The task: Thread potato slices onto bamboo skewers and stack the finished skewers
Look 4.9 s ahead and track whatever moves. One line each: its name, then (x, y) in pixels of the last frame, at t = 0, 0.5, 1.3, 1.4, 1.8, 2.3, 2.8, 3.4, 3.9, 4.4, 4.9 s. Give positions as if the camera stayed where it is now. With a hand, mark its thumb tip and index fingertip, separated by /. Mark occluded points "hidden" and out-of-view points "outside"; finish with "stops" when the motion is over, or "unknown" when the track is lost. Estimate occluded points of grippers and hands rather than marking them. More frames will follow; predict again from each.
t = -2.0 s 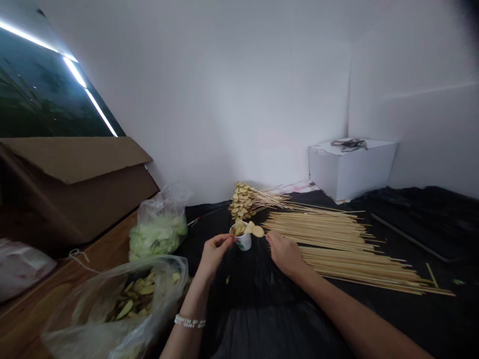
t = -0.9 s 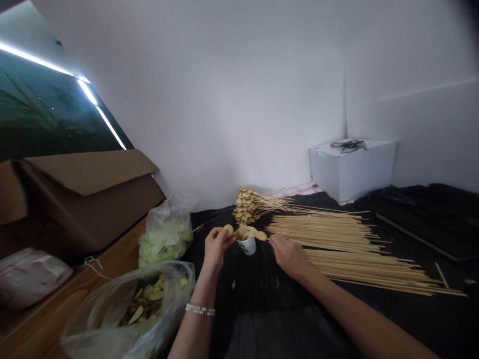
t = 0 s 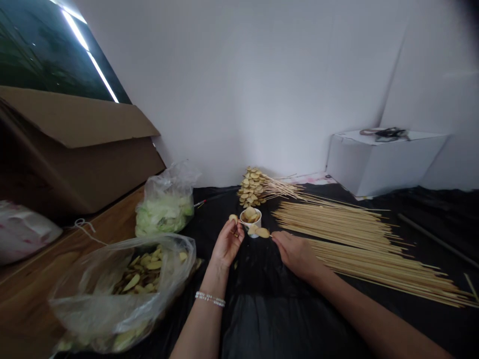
small round potato slice: (234, 218) (233, 221) (235, 221) (234, 223) (235, 224) (234, 222) (235, 224) (238, 224) (239, 224) (241, 227) (243, 226)
left hand: (236, 222)/(234, 219) (235, 221)/(235, 220) (239, 223)/(238, 223) (240, 224)/(239, 224) (237, 222)/(238, 224) (237, 222)/(238, 224) (239, 223)/(240, 226) (242, 224)/(243, 227) (243, 224)/(244, 227) (246, 225)/(247, 228) (248, 226)/(249, 229)
right hand: (275, 240)/(271, 242) (276, 241)/(271, 243) (275, 243)/(274, 248) (275, 243)/(273, 248) (273, 241)/(271, 246) (275, 242)/(275, 251) stops

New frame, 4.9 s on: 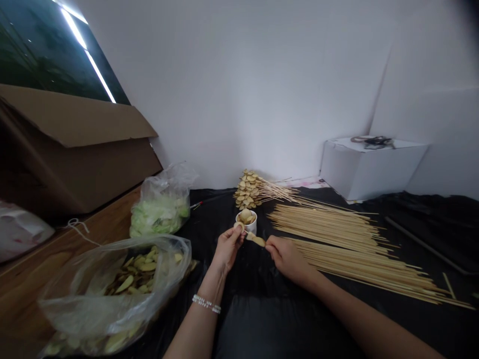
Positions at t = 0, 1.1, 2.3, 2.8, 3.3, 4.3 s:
bamboo skewer with potato slices: (259, 241) (257, 242) (279, 181) (255, 177) hidden hidden
small round potato slice: (239, 227) (240, 230) (265, 174) (245, 173) hidden hidden
left hand: (244, 228)/(245, 231) (248, 228)/(249, 230) (271, 244)/(267, 258) (270, 248)/(269, 258) unknown
right hand: (270, 247)/(269, 254) (264, 246)/(266, 253) (298, 191)/(296, 195) (269, 180)/(266, 183) (274, 179)/(272, 182) (315, 230)/(308, 235)

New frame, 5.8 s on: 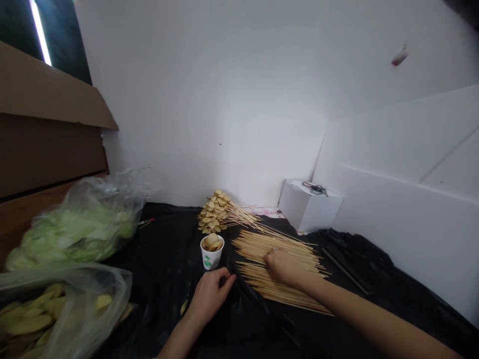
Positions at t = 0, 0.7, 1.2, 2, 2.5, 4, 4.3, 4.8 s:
thin bamboo skewer: hidden (278, 260) (276, 254) (249, 236) (260, 240) (248, 236) (245, 233) (250, 236)
pale potato slice: (213, 239) (213, 239) (213, 239) (213, 241) (222, 238) (201, 262) stops
left hand: (234, 275)/(230, 287) (233, 274)/(229, 286) (232, 274)/(229, 286) (230, 275)/(229, 285) (218, 256)/(225, 271) (199, 256)/(202, 257) stops
right hand: (272, 265)/(269, 266) (266, 262)/(261, 261) (259, 249)/(257, 247) (214, 237)/(214, 237) (224, 234)/(225, 237) (216, 240)/(214, 242) (209, 246)/(209, 249) (214, 236)/(212, 238)

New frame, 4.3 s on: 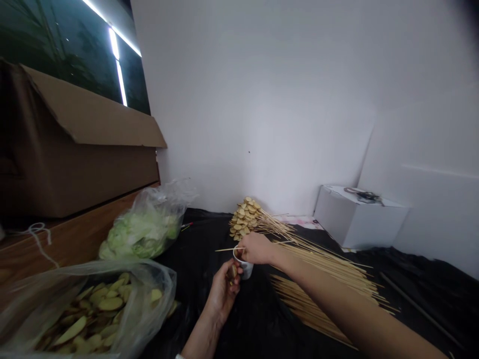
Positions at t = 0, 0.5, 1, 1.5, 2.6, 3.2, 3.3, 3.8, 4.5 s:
thin bamboo skewer: (278, 243) (285, 247) (288, 264) (291, 276) (291, 287) stops
yellow potato slice with brown peel: hidden (244, 249) (244, 254) (236, 262) (246, 267) stops
left hand: (233, 259)/(238, 264) (232, 259)/(237, 265) (238, 258)/(237, 260) (237, 259)/(235, 261) (248, 265)/(249, 261) (251, 267)/(249, 262) stops
right hand: (242, 253)/(242, 256) (247, 244)/(245, 245) (246, 249)/(246, 252) (271, 258)/(269, 267) (277, 283)/(266, 274) (277, 284)/(266, 276) (278, 284)/(266, 276) (279, 286)/(267, 279) (274, 283)/(267, 282)

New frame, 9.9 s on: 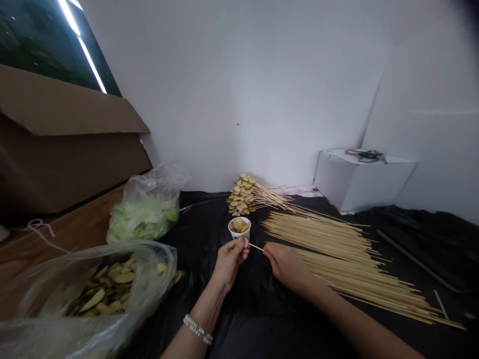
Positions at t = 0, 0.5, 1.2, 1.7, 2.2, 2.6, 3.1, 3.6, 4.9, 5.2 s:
pale potato slice: hidden hidden hidden hidden (230, 247) (231, 236) (226, 233) stops
yellow potato slice with brown peel: (243, 241) (246, 244) (252, 247) stops
left hand: (248, 240)/(248, 243) (253, 244)/(254, 247) (257, 246)/(259, 252) (260, 248)/(261, 254) (227, 231)/(243, 231) (230, 233)/(232, 223) (225, 231)/(224, 225) (226, 231)/(225, 225) (229, 231)/(229, 231) (231, 232)/(232, 233)

